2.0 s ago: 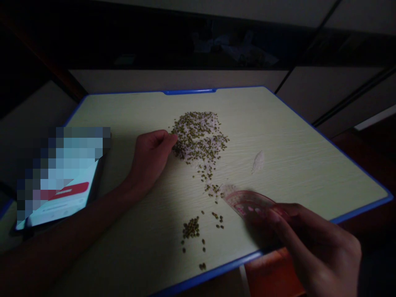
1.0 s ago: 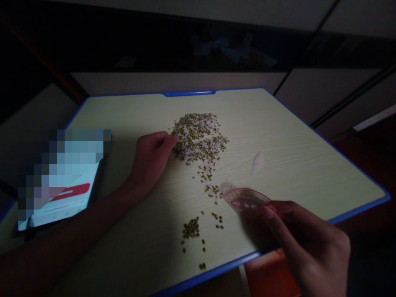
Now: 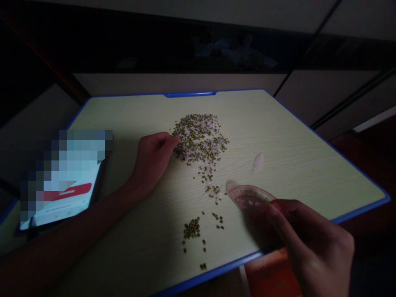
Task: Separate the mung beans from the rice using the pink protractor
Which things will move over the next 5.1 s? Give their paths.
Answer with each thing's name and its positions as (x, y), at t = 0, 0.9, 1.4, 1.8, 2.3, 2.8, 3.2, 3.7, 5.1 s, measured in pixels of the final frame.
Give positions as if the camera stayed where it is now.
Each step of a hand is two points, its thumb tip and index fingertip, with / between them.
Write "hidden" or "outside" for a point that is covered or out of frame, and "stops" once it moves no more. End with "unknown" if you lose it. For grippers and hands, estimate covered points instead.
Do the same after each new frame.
pink protractor: (253, 202) (242, 211) (248, 206) (247, 206) (250, 204) (246, 201) (244, 205) (247, 208) (238, 208)
right hand: (265, 211)/(265, 216) (257, 217)/(251, 225) (261, 216)/(258, 222) (258, 216)/(255, 221) (262, 212)/(262, 219) (259, 208)/(257, 215) (257, 212)/(256, 220) (259, 216)/(261, 230) (252, 216)/(249, 228)

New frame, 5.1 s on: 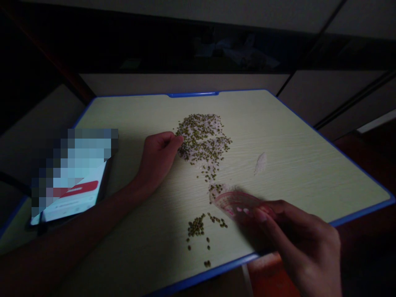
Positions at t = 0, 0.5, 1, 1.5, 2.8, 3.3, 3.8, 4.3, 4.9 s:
pink protractor: (242, 206) (242, 203) (235, 207) (220, 213) (242, 188) (245, 200) (246, 207) (241, 207) (246, 202)
small batch of green mung beans: (218, 220) (218, 220) (218, 220) (212, 225) (207, 237) stops
right hand: (256, 214)/(253, 226) (253, 210)/(250, 220) (249, 214)/(247, 226) (232, 219)/(227, 229) (254, 195)/(253, 201) (259, 208)/(258, 216) (260, 218)/(255, 224) (252, 217)/(249, 225) (257, 210)/(255, 216)

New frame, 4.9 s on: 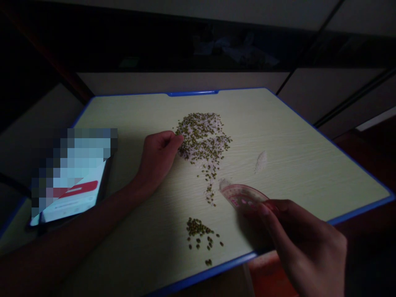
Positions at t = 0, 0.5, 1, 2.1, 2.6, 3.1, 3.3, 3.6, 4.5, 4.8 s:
pink protractor: (246, 200) (242, 192) (238, 191) (237, 201) (233, 198) (231, 196) (236, 196) (240, 195) (258, 185) (238, 188)
small batch of white rice grains: (227, 185) (228, 185) (228, 186) (251, 179) stops
right hand: (258, 209)/(256, 214) (253, 203)/(251, 212) (247, 202)/(245, 220) (245, 213)/(249, 236) (239, 206)/(246, 236) (238, 205)/(247, 235) (243, 206)/(250, 235) (248, 207)/(252, 233) (267, 195)/(268, 219) (247, 198)/(246, 221)

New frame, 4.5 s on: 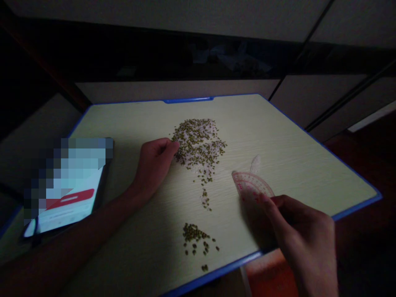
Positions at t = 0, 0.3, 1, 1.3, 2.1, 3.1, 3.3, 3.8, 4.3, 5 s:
pink protractor: (252, 189) (233, 192) (260, 187) (246, 182) (236, 204) (237, 201) (234, 200) (232, 208) (228, 206) (230, 209)
right hand: (260, 198)/(263, 222) (242, 202)/(241, 225) (269, 198)/(271, 217) (258, 202)/(251, 197) (255, 214)/(244, 205) (255, 209)/(247, 198) (251, 208)/(244, 196) (248, 217)/(240, 205) (244, 216)/(234, 203) (247, 219)/(239, 205)

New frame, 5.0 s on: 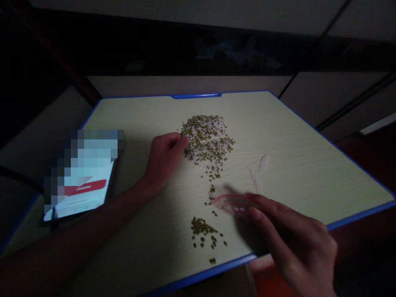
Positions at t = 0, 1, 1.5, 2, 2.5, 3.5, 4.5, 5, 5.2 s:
pink protractor: (238, 205) (241, 199) (238, 200) (231, 201) (222, 215) (240, 191) (237, 197) (232, 191) (233, 197)
right hand: (255, 216)/(247, 202) (256, 208)/(250, 195) (255, 208)/(247, 195) (248, 209)/(236, 199) (240, 225)/(224, 212) (254, 199)/(249, 190) (254, 206)/(245, 195) (248, 197)/(240, 188) (249, 203)/(240, 193)

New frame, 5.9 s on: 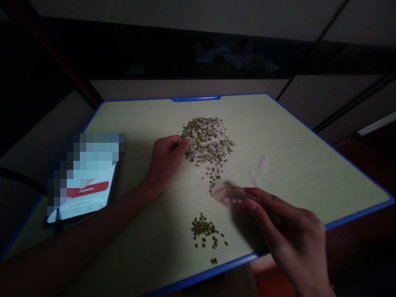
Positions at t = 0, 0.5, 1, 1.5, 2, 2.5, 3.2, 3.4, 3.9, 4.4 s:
pink protractor: (234, 197) (233, 186) (232, 191) (229, 195) (221, 213) (225, 197) (233, 195) (231, 191) (227, 192) (220, 189)
right hand: (250, 204)/(240, 194) (249, 192)/(240, 184) (248, 197)/(238, 189) (244, 200)/(232, 191) (242, 219)/(223, 210) (240, 206)/(230, 195) (250, 201)/(244, 193) (246, 196)/(239, 188) (244, 199)/(232, 191) (235, 196)/(221, 187)

